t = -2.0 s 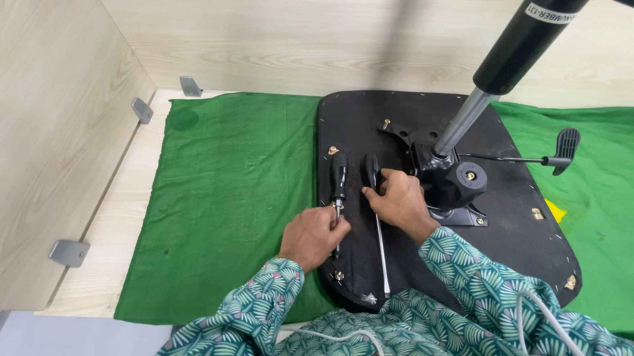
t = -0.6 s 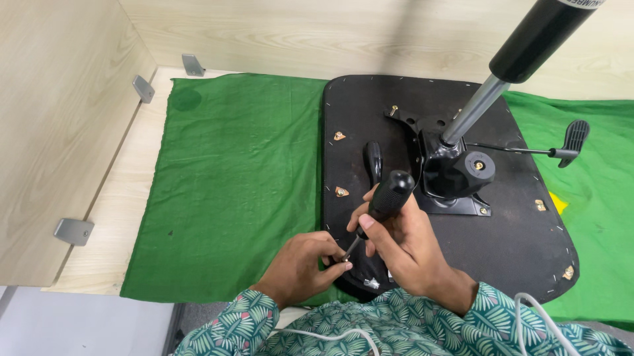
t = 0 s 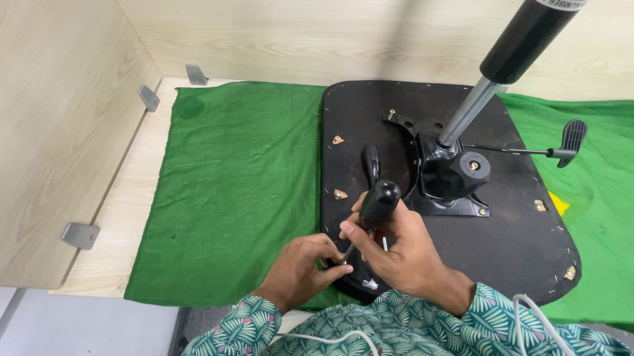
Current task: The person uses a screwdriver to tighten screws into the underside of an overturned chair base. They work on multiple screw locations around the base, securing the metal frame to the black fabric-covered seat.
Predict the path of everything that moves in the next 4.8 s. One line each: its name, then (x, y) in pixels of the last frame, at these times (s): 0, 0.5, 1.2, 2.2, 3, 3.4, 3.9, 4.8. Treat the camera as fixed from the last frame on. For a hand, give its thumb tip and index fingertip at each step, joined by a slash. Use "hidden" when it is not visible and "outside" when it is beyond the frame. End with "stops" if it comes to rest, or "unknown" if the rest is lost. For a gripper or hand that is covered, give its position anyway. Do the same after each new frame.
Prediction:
black-handled screwdriver with dark shaft: (368, 222) (361, 230) (368, 226) (370, 211) (351, 243) (348, 240) stops
right hand: (347, 231)/(355, 210) (340, 245)/(349, 227) (355, 248)/(346, 235) (355, 221)/(349, 212) (336, 260)/(345, 252) (333, 260)/(349, 242) stops

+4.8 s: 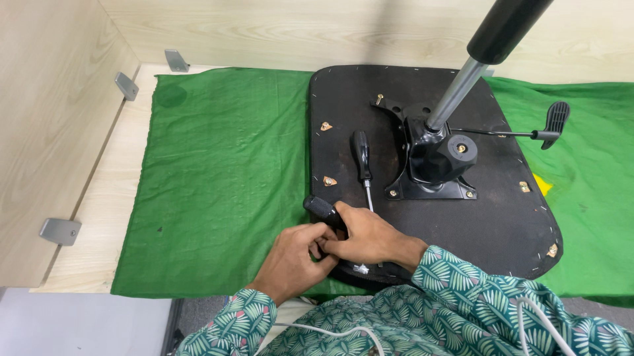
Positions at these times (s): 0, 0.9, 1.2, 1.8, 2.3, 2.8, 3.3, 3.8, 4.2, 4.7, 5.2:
black-handled screwdriver with dark shaft: (340, 223) (339, 224) (344, 221) (363, 191) (351, 193) (352, 204) (355, 211) (349, 213) (329, 224) (324, 229) (331, 227)
left hand: (336, 258)/(331, 246) (330, 258)/(333, 247) (337, 259)/(333, 244) (339, 257)/(335, 246) (343, 257)/(336, 248) (340, 258)/(332, 247) (340, 259)/(336, 247) (337, 258)/(334, 248) (334, 259)/(326, 249) (323, 254)/(329, 242) (333, 255)/(333, 239)
right hand: (325, 247)/(340, 225) (329, 250)/(341, 228) (328, 248)/(340, 226) (344, 173)/(344, 179) (335, 190)/(336, 191) (335, 206)/(337, 207) (336, 217)/(338, 216) (324, 226)/(331, 217) (312, 237)/(324, 216) (309, 239)/(311, 238) (316, 244)/(322, 222)

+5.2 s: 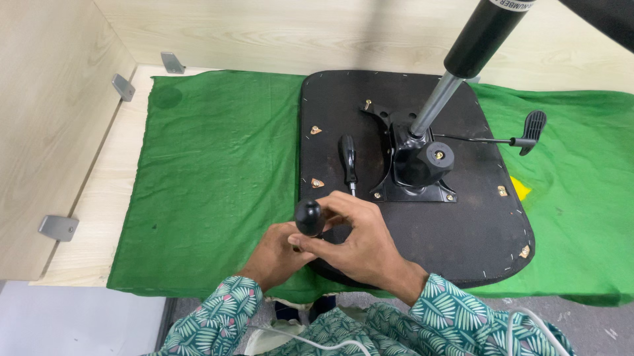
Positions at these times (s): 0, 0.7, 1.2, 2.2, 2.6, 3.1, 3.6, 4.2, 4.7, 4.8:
black-handled screwdriver with dark shaft: (310, 224) (360, 188) (334, 232) (337, 230) (335, 230) (337, 233) (336, 232) (341, 235) (328, 197) (329, 197)
left hand: (318, 252)/(318, 237) (321, 253)/(317, 242) (314, 256)/(312, 244) (311, 255)/(309, 245) (309, 252)/(303, 245) (314, 254)/(303, 248) (314, 256)/(301, 250) (313, 255)/(301, 252) (314, 249)/(311, 246) (315, 252)/(310, 248)
right hand: (296, 240)/(302, 220) (341, 195)/(345, 195) (315, 241)/(319, 239) (315, 242)/(318, 239) (314, 240)/(317, 242) (318, 242)/(321, 248) (314, 243)/(319, 253) (318, 239)/(316, 240) (317, 191)/(321, 179) (320, 191)/(327, 177)

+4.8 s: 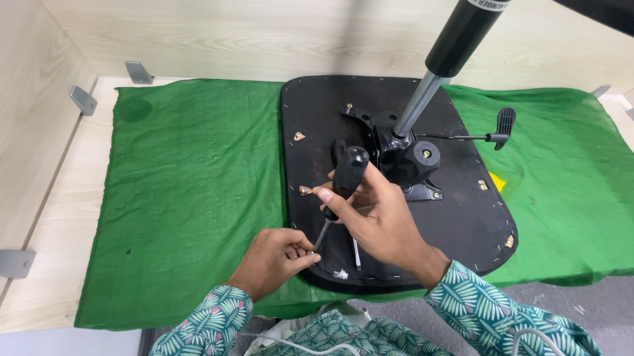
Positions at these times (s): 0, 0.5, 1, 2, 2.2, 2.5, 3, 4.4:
black-handled screwdriver with dark shaft: (335, 203) (341, 215) (343, 225) (322, 225) (319, 226) (343, 222) (379, 202) (414, 238)
small metal screw: (312, 253) (311, 258) (310, 259) (312, 256) (311, 257) (312, 255) (314, 234) (373, 226)
left hand: (317, 259)/(311, 255) (315, 266)/(309, 259) (314, 264)/(312, 256) (319, 263)/(307, 256) (319, 264)/(309, 253) (315, 263)/(315, 252) (319, 227)/(311, 230) (369, 231)/(372, 221)
right hand: (326, 197)/(331, 182) (341, 208)/(342, 184) (342, 224)/(343, 200) (305, 243)/(324, 228) (308, 243)/(311, 227) (329, 237)/(317, 202) (361, 192)/(360, 177) (389, 224)/(386, 216)

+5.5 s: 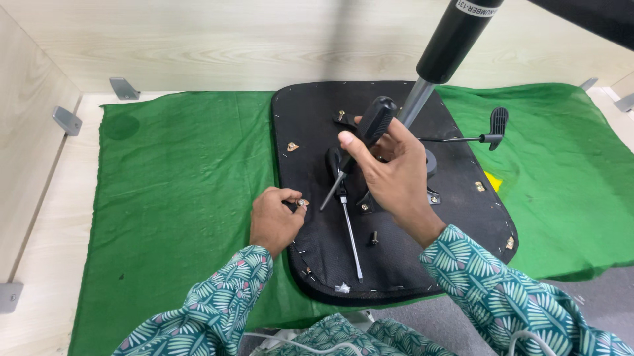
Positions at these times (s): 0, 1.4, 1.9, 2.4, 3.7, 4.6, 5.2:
black-handled screwdriver with dark shaft: (351, 158) (310, 162) (310, 162) (301, 155) (319, 197) stops
right hand: (343, 138)/(355, 121) (303, 170)/(298, 148) (298, 173)/(305, 167) (292, 164)/(288, 144) (297, 196)/(309, 200) (296, 195)/(311, 197) (294, 195)/(309, 195)

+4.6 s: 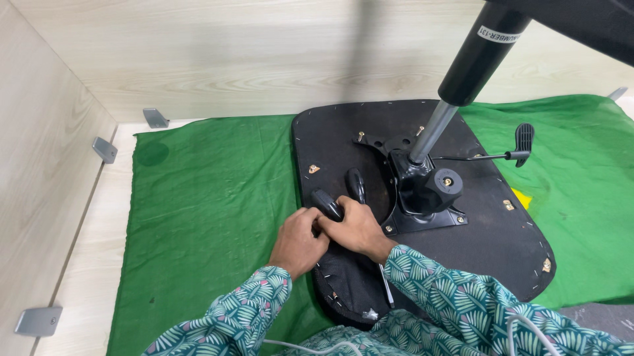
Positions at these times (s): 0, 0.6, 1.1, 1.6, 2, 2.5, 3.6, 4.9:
black-handled screwdriver with dark shaft: (343, 220) (340, 219) (345, 222) (345, 178) (341, 176) (343, 182) (343, 195) (385, 196)
right hand: (320, 219)/(335, 219) (318, 219)/(333, 217) (330, 215)/(330, 211) (336, 170)/(342, 165) (330, 176)/(341, 166) (334, 186)/(340, 162) (327, 196)/(328, 186) (367, 189)/(375, 174)

